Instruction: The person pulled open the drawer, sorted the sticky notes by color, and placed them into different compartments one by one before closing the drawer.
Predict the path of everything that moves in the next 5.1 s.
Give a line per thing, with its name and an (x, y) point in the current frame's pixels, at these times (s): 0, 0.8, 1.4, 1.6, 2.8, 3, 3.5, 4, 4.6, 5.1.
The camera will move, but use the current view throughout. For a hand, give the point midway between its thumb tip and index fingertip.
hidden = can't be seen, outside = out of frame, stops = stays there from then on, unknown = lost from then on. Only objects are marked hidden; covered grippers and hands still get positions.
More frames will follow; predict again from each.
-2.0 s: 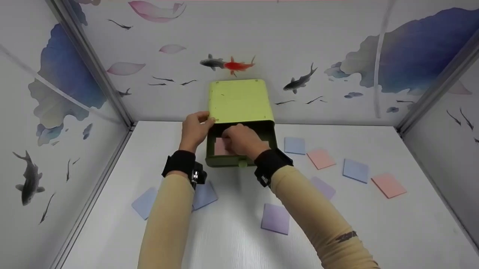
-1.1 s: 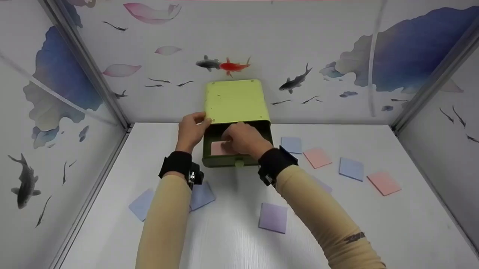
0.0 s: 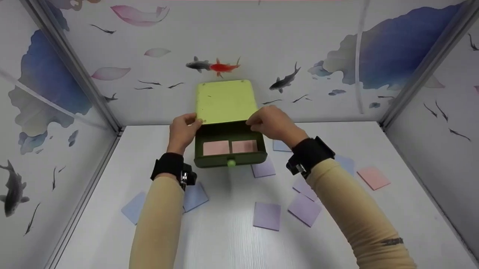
right hand: (253, 128) (293, 133) (306, 154) (306, 156) (307, 158) (310, 157) (312, 159) (318, 155) (318, 151) (314, 140)

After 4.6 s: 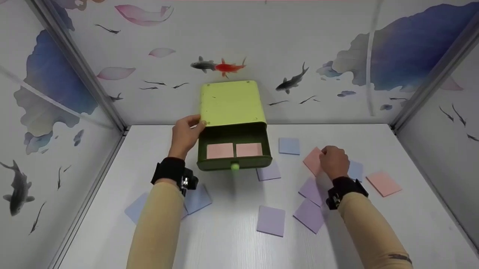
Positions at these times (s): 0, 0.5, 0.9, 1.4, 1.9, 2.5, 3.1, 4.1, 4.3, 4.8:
pink sticky note pad: (314, 161) (311, 152) (304, 139) (292, 130) (273, 123) (249, 139) (248, 146) stops
right hand: (325, 155) (321, 144) (313, 130) (302, 119) (279, 111) (251, 127) (250, 139) (253, 146) (253, 145) (252, 139)

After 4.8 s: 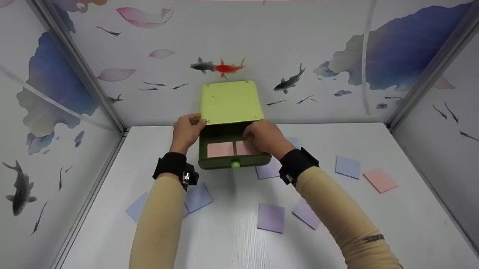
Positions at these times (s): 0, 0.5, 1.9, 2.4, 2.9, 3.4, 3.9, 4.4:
pink sticky note pad: (379, 180) (379, 180) (379, 180) (380, 178) (381, 176) (372, 179) (370, 182) (369, 185)
right hand: (251, 138) (267, 129) (337, 158) (363, 173) (367, 187) stops

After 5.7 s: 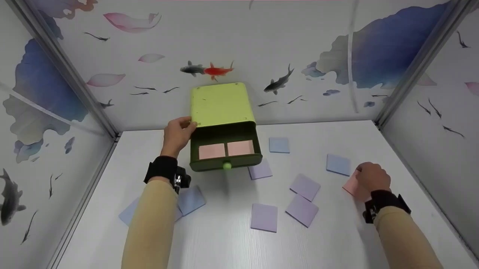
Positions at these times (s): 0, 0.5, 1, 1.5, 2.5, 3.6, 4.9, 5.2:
pink sticky note pad: (356, 185) (348, 179) (329, 167) (311, 156) (271, 131) (237, 142) (231, 147) (231, 148)
right hand: (359, 173) (349, 165) (329, 155) (311, 145) (270, 118) (239, 136) (236, 145) (236, 141)

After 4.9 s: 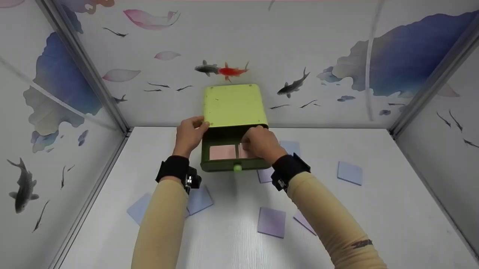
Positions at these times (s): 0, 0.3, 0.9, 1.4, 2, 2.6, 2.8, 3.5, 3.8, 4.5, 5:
dark green drawer with knob: (237, 153) (237, 153) (237, 153) (237, 153) (237, 153) (237, 153) (237, 153) (236, 144) (235, 141) (236, 133) (236, 132)
right hand: (248, 147) (248, 144) (253, 142) (257, 150) (250, 173) (241, 177) (239, 176) (239, 162) (238, 156) (238, 143) (238, 141)

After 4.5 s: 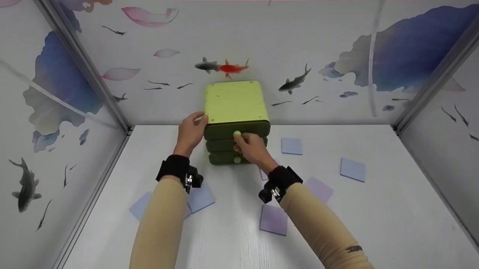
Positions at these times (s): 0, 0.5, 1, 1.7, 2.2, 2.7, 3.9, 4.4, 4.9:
dark green drawer with knob: (235, 146) (235, 146) (235, 146) (237, 145) (237, 145) (238, 148) (240, 159) (240, 163) (240, 165)
right hand: (239, 140) (239, 139) (246, 148) (242, 152) (242, 153) (241, 158) (246, 180) (246, 189) (246, 195)

